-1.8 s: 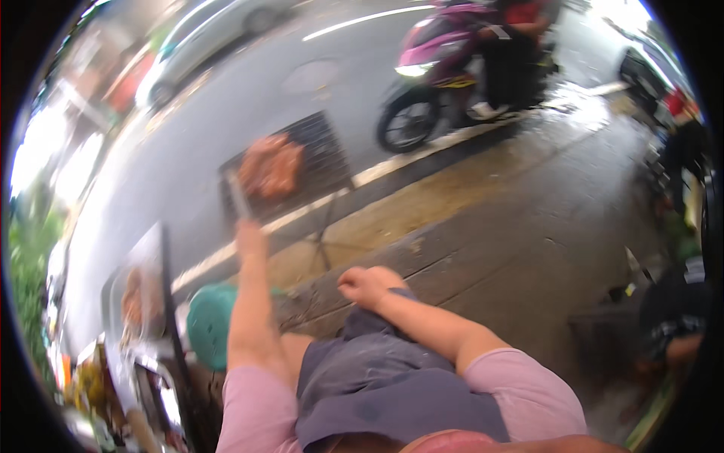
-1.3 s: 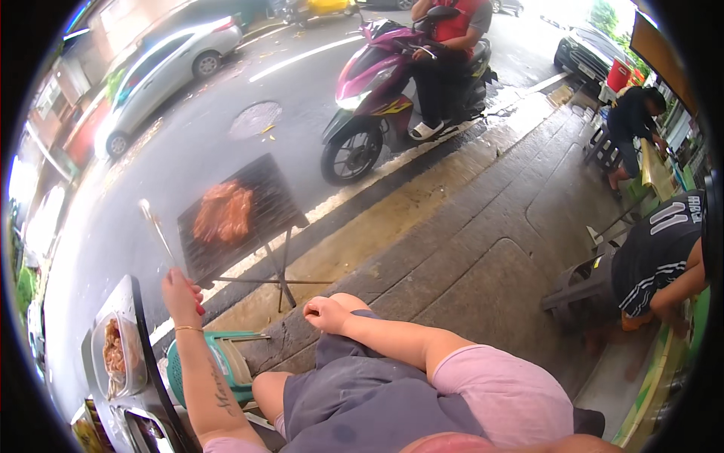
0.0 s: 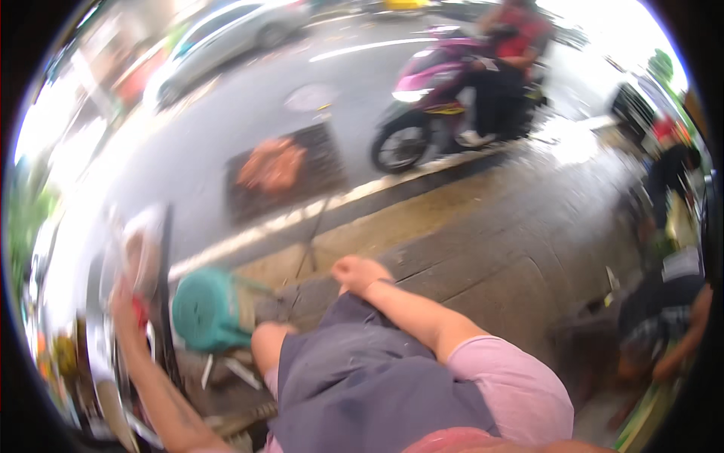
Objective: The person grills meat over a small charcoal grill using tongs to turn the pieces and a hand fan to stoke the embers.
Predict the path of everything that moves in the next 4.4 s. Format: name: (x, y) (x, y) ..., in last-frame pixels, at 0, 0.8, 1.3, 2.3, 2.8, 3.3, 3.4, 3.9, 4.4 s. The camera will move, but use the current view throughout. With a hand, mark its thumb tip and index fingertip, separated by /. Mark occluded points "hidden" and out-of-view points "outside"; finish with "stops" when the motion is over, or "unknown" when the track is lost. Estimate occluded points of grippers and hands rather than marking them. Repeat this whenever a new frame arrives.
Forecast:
metal tongs with red handle: (124, 272) (128, 270) (133, 262) (196, 182) (258, 184) (256, 188) (253, 185) (255, 192) (260, 195)
marinated meat slice: (255, 169) (255, 169) (255, 169) (255, 169) (255, 169) (264, 157) stops
left hand: (126, 269)/(135, 278) (120, 274)/(124, 279) (121, 265)/(127, 272) (190, 200)/(199, 207) (257, 196)/(261, 205) (257, 201)/(258, 209) (256, 204)/(257, 213) (259, 209)/(259, 213) (261, 211)/(266, 218)

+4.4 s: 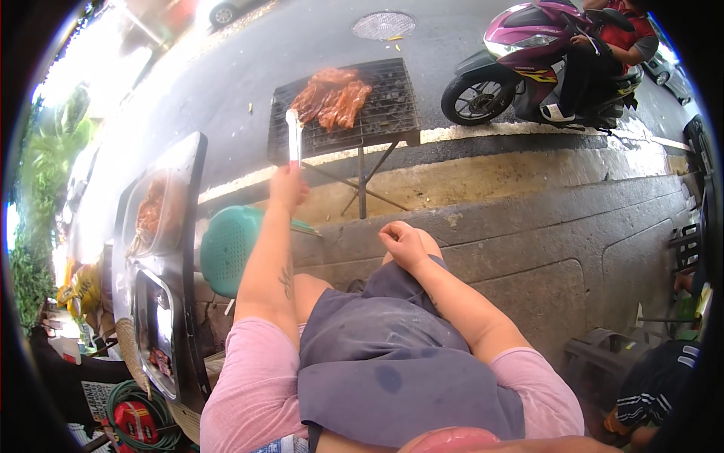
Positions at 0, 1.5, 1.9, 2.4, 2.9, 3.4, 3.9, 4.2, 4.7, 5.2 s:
metal tongs with red handle: (295, 145) (297, 125) (280, 125) (287, 134) (283, 145) (263, 141) (287, 169) (288, 179) (295, 164) (310, 151)
left hand: (296, 163)/(302, 171) (285, 157)/(282, 157) (277, 159)/(271, 151) (264, 168)/(267, 152) (265, 175)/(262, 163) (264, 171)/(266, 171) (278, 187)/(291, 196) (270, 210)/(278, 222) (298, 201)/(290, 195) (301, 180)/(293, 182)

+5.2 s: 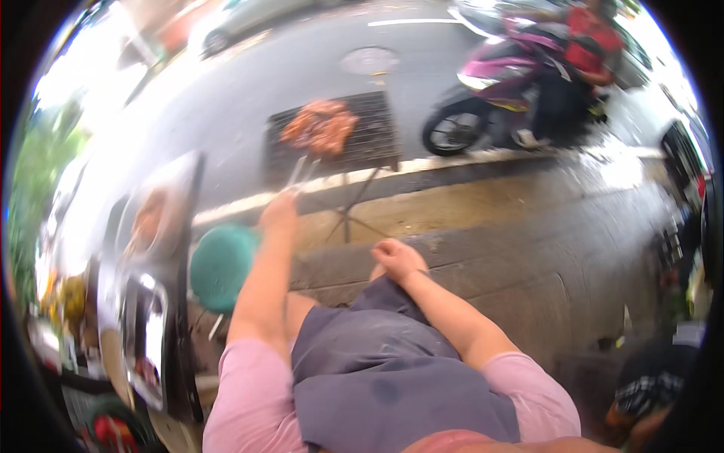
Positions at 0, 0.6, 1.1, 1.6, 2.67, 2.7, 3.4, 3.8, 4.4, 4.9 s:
metal tongs with red handle: (299, 178) (187, 181) (131, 239) (142, 260) (142, 282) stops
left hand: (291, 204)/(283, 206) (186, 214)/(196, 218) (155, 268)/(163, 266) (155, 288)/(167, 286) (142, 302)/(158, 282) (141, 304)/(157, 283) (138, 314)/(155, 287) stops
right hand: (373, 253)/(376, 251) (371, 254)/(372, 253) (381, 248)/(382, 250) (387, 245)/(389, 246) (365, 270)/(366, 264) stops

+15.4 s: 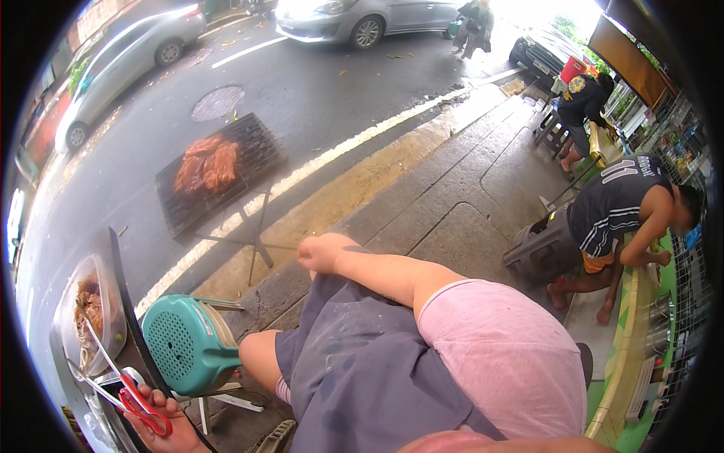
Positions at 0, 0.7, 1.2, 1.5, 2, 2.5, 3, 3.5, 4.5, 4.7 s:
metal tongs with red handle: (112, 378) (114, 380) (113, 378) (114, 380) (115, 381) (117, 385) (119, 387) (124, 393) (126, 397) (128, 387)
right hand: (304, 262)/(304, 259) (306, 263)/(306, 261) (303, 260)/(301, 258) (301, 262)/(300, 259) (302, 261)/(302, 258) (271, 243)/(271, 242) (220, 405)/(144, 403) (272, 257)/(261, 240) (300, 238)/(298, 231) (308, 230)/(306, 225)

